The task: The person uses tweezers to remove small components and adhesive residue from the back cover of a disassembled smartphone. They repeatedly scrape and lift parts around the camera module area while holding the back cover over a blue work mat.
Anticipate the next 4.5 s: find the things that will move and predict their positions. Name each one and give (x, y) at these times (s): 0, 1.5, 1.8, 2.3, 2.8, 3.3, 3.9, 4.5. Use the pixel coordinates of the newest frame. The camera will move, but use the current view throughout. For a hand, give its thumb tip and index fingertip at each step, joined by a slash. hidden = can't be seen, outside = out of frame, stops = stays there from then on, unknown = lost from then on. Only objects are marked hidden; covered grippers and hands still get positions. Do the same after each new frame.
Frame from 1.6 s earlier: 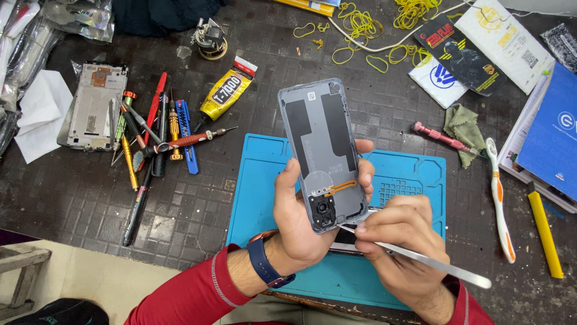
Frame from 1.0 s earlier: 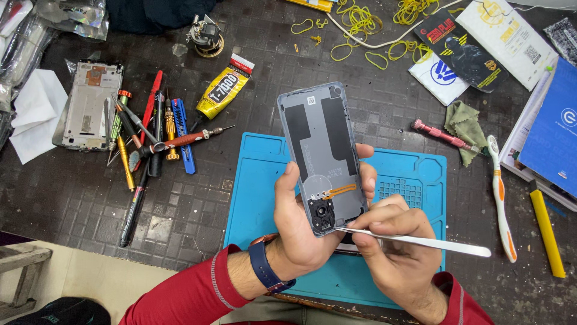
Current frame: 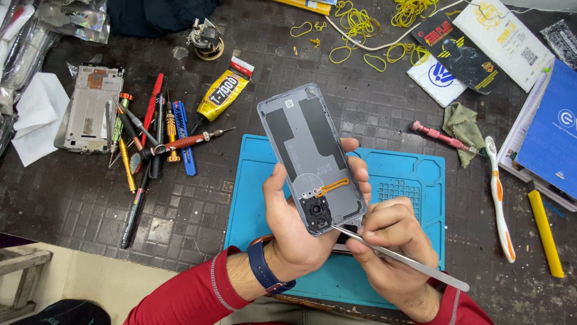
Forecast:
gray phone back cover: (312, 158) (280, 149) (272, 146) (269, 144) (269, 144) (267, 148) stops
silver metal tweezers: (400, 258) (366, 258) (358, 253) (337, 251) (362, 226) (369, 218) (368, 219) (366, 221)
left hand: (276, 159)/(353, 145) (252, 160)/(314, 128) (246, 155)/(308, 123) (242, 154)/(304, 123) (250, 164)/(307, 121) (282, 167)/(306, 124) (286, 164)/(303, 126) (289, 163)/(304, 125)
right hand: (347, 240)/(370, 236) (342, 253)/(352, 244) (349, 253)/(339, 240) (374, 262)/(328, 242) (359, 229)/(351, 203) (358, 222)/(356, 207) (359, 222)/(353, 206) (355, 225)/(356, 211)

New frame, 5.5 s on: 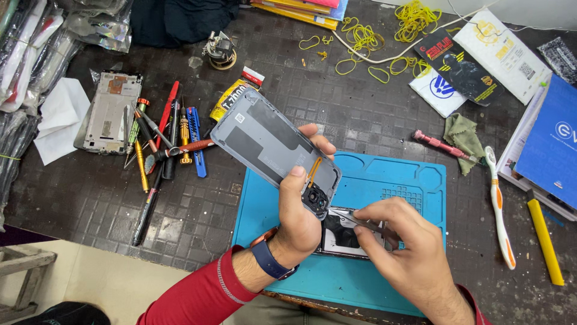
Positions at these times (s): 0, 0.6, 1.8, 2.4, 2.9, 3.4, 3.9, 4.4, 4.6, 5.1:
gray phone back cover: (276, 152) (278, 152) (279, 152) (283, 155) (328, 230) (343, 259) (350, 255) (356, 247) (357, 242) (338, 252)
silver metal tweezers: (372, 227) (372, 225) (373, 226) (382, 221) (431, 201) (423, 198) (423, 211) (419, 210) (415, 206) (422, 209)
left hand: (300, 167)/(313, 131) (300, 167)/(313, 132) (303, 166)/(315, 132) (276, 181)/(321, 148) (341, 175)/(345, 197) (381, 201)/(383, 191) (379, 207)/(376, 204) (379, 206)/(371, 202) (366, 194)/(359, 192) (342, 183)/(342, 177)
right hand: (359, 230)/(360, 214) (362, 231)/(360, 214) (361, 232)/(365, 217) (369, 225)/(375, 213) (410, 199)/(418, 189) (409, 199)/(417, 190) (407, 207)/(417, 199) (405, 208)/(411, 195) (404, 206)/(409, 196) (412, 209)/(416, 196)

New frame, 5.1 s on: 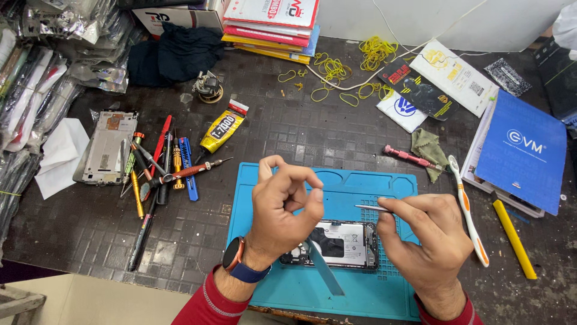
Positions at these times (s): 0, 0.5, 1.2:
gray phone back cover: (319, 257) (325, 263) (334, 251)
left hand: (319, 192)/(318, 186) (349, 211)/(345, 212) (342, 208)/(338, 206)

